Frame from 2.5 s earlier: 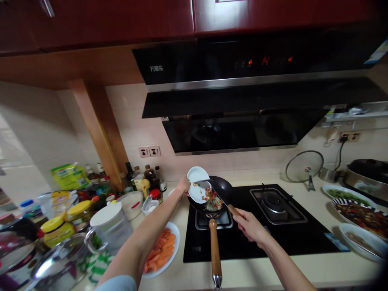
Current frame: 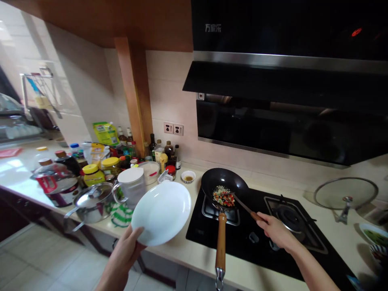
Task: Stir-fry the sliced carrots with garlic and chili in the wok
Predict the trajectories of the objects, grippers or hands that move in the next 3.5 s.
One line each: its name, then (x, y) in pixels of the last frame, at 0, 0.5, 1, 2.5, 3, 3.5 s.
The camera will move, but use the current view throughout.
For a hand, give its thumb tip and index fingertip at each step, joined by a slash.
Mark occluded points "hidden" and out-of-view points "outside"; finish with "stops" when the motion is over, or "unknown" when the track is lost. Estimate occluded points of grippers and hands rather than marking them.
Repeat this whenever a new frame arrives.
white plate: (161, 213) (121, 244) (97, 265) (159, 216) (160, 213) (158, 211)
white shallow dish: (168, 218) (168, 218) (168, 218) hidden (172, 267) (169, 250)
metal spatula with wooden handle: (247, 209) (239, 209) (239, 214) stops
sliced carrots: (168, 218) (168, 218) (168, 218) hidden (172, 269) (169, 248)
left hand: (146, 227)/(146, 215) (97, 273)/(96, 268) outside (149, 230)/(148, 222) (153, 221)/(150, 219) (135, 255)/(148, 249)
right hand: (257, 219)/(256, 212) (242, 218)/(246, 215) (169, 267)/(171, 270) unknown

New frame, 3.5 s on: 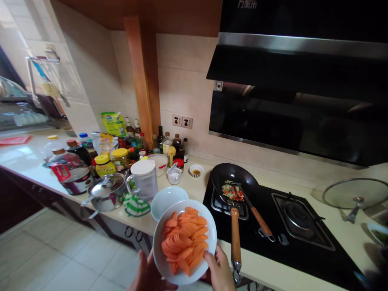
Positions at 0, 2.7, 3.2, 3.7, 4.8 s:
white shallow dish: (185, 242) (212, 181) (217, 178) (222, 176) (219, 173)
metal spatula with wooden handle: (253, 210) hidden (254, 203) (257, 204) (264, 201)
sliced carrots: (185, 240) (213, 183) (221, 180) (228, 177) (245, 193)
left hand: (155, 246)/(165, 240) (200, 176)/(201, 174) unknown

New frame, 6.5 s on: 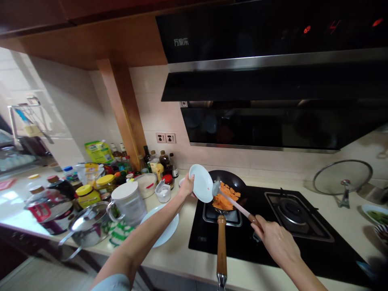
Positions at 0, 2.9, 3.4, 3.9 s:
white shallow dish: (202, 183) (188, 245) stops
metal spatula with wooden handle: (240, 208) (227, 190) (223, 192) (243, 192)
sliced carrots: (226, 196) (212, 193) (215, 190) (217, 188)
left hand: (195, 175)/(193, 173) (177, 249)/(177, 250) (176, 254)/(178, 258) (182, 260)/(179, 264)
right hand: (256, 224)/(256, 224) (240, 183)/(238, 187) (234, 189)/(235, 193) (255, 183)/(252, 184)

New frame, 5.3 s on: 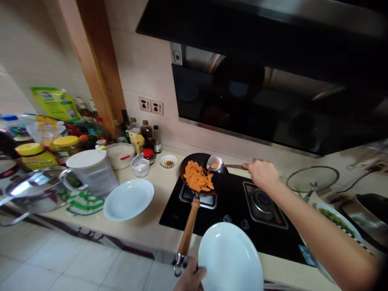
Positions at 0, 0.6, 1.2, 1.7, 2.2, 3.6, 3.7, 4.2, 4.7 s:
white shallow dish: (230, 260) (237, 202) stops
metal spatula with wooden handle: (233, 167) (243, 169) (244, 171) (231, 174) hidden (225, 174) (218, 174) (218, 169) (223, 181)
left hand: (207, 267)/(207, 254) (232, 205)/(226, 201) (235, 200)/(232, 200) unknown
right hand: (253, 168)/(246, 169) (261, 173)/(254, 171) (262, 175)/(255, 174) (249, 173)/(244, 176) unknown

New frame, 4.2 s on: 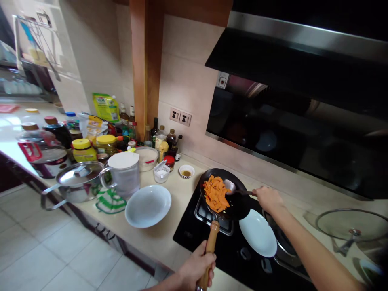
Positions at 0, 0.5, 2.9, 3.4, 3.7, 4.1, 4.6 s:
metal spatula with wooden handle: (242, 192) (252, 210) hidden (257, 193) (237, 191) (249, 209) (245, 196)
right hand: (261, 194)/(255, 196) (269, 203)/(265, 204) unknown

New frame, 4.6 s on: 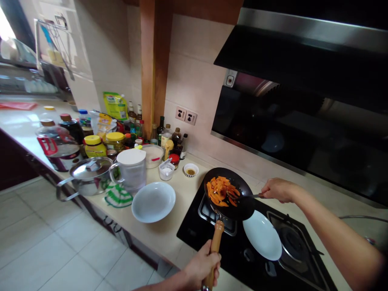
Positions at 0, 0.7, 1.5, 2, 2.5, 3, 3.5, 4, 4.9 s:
metal spatula with wooden handle: (251, 196) (247, 216) (235, 199) (252, 235) (243, 223) (240, 213) (254, 211) (253, 204) (251, 192)
right hand: (266, 197)/(268, 203) (258, 222)/(255, 234) (242, 214)/(242, 210) (275, 267)/(267, 253) (257, 244)/(253, 236) (249, 228)/(247, 222) (276, 233)/(267, 223) unknown

